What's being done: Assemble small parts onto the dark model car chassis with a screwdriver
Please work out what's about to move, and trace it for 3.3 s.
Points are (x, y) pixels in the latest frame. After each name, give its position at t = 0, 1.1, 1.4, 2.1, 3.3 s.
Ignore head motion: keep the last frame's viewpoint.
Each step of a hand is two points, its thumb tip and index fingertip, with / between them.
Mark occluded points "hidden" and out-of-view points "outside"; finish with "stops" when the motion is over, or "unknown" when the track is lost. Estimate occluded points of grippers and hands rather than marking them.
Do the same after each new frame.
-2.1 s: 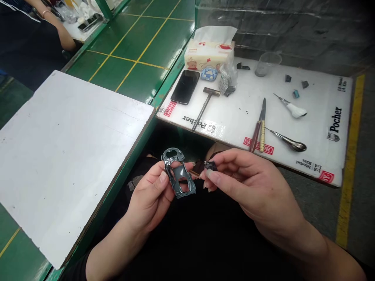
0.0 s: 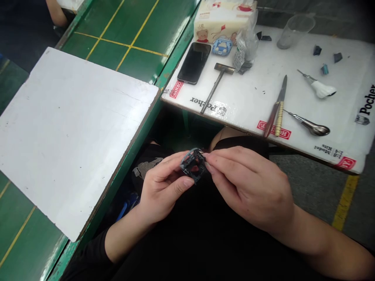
dark model car chassis: (193, 165) (199, 172) (195, 169) (192, 164) (224, 130)
metal-handled screwdriver: (310, 125) (310, 125) (310, 125) (321, 126) (326, 47)
left hand: (193, 178)/(194, 156) (196, 173)/(207, 158) (190, 169)/(204, 153) (183, 158)/(195, 145) (223, 126)/(223, 117)
right hand: (212, 166)/(199, 161) (221, 156)/(223, 160) unknown

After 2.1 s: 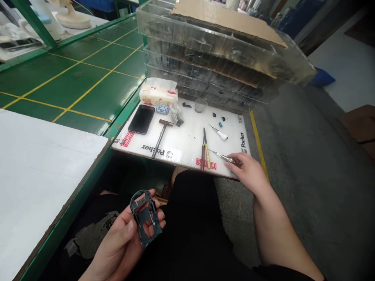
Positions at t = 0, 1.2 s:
dark model car chassis: (146, 217) (173, 172)
metal-handled screwdriver: (229, 159) (209, 119)
left hand: (134, 215)/(149, 192) (170, 170)/(172, 159)
right hand: (226, 161)/(227, 157) (209, 129)/(216, 120)

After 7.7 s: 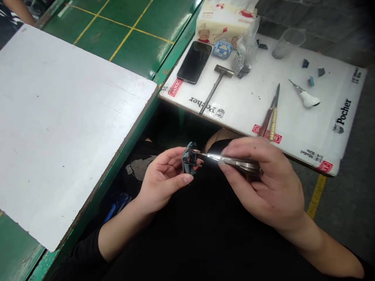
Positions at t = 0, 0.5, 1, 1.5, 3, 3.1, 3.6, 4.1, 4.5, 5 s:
dark model car chassis: (190, 159) (198, 161) (199, 161) (200, 162) (198, 163) (198, 163) (198, 163) (198, 164) (195, 167) (192, 165)
metal-handled screwdriver: (233, 162) (240, 160) (244, 160) (244, 162) (231, 163) (230, 163) (228, 163) (223, 162) (222, 167) (219, 162)
left hand: (194, 179)/(188, 150) (202, 179)/(196, 153) (203, 177)/(197, 152) (204, 179)/(198, 153) (204, 179)/(200, 152) (204, 180)/(200, 152) (203, 180)/(199, 151) (204, 184)/(200, 151) (197, 188)/(198, 157) (197, 181)/(194, 152)
right hand: (223, 165)/(224, 154) (226, 158)/(230, 150) (230, 156)/(235, 143) (231, 162)/(230, 150) (233, 166)/(226, 166) (233, 166)/(225, 167) (232, 165)/(225, 168) (233, 173)/(224, 168) (226, 170)/(218, 166) (231, 167)/(224, 172)

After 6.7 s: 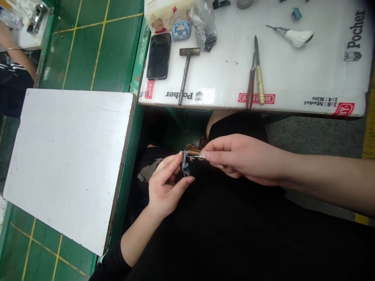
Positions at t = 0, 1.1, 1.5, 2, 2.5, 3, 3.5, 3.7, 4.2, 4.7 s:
dark model car chassis: (186, 164) (186, 165) (190, 171) (194, 173) (192, 171) stops
metal-handled screwdriver: (200, 157) (213, 159) (202, 165) (204, 166) (203, 167) (204, 166) (202, 164) (214, 165) (206, 164) (203, 165)
left hand: (195, 180)/(186, 155) (194, 179)/(184, 156) (196, 185)/(189, 162) (200, 187)/(192, 163) (198, 185)/(194, 165) (198, 184)/(198, 165) (197, 182)/(196, 161) (196, 180)/(192, 158) (197, 180)/(193, 159) (198, 182)/(195, 160)
right hand: (201, 155)/(200, 161) (201, 163)/(199, 163) (201, 165)/(200, 169) (202, 164)/(206, 172) (203, 166)/(202, 171) (205, 165)/(202, 171) (200, 165)/(200, 171) (203, 167)/(199, 167) (199, 167)/(198, 168) (200, 166)/(202, 168)

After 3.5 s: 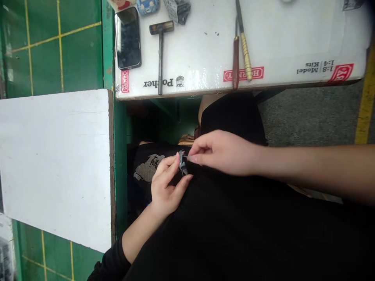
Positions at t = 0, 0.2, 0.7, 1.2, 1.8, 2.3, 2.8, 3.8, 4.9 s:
dark model car chassis: (183, 163) (181, 162) (183, 162) (184, 162) (157, 165) (152, 163) (179, 154) (184, 157) (186, 149)
metal-handled screwdriver: (190, 158) (204, 156) (196, 157) (192, 159) (286, 47) (269, 47) (271, 37) stops
left hand: (190, 176)/(184, 155) (188, 174)/(180, 152) (189, 174)/(183, 152) (190, 176)/(184, 154) (154, 178)/(163, 152) (150, 172)/(155, 151) (176, 166)/(176, 143) (170, 150)/(187, 153) (191, 160)/(187, 157)
right hand: (190, 158)/(191, 164) (194, 160)/(190, 160) (189, 160)/(189, 161) (191, 159)/(192, 161) (267, 56)/(263, 34) (260, 50)/(257, 41) (183, 153)/(179, 143) (178, 142)/(183, 135) (184, 142)/(183, 134)

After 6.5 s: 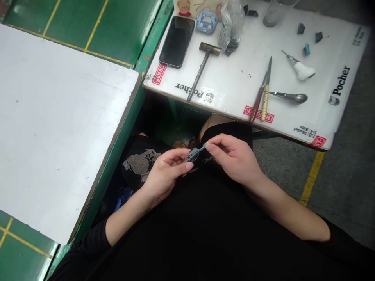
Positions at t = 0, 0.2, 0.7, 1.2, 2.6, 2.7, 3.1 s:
left hand: (197, 165)/(192, 152) (192, 157)/(190, 148) (193, 157)/(193, 155) (198, 161)/(195, 157) (197, 162)/(192, 152) (198, 163)/(193, 153) (195, 157)/(193, 152)

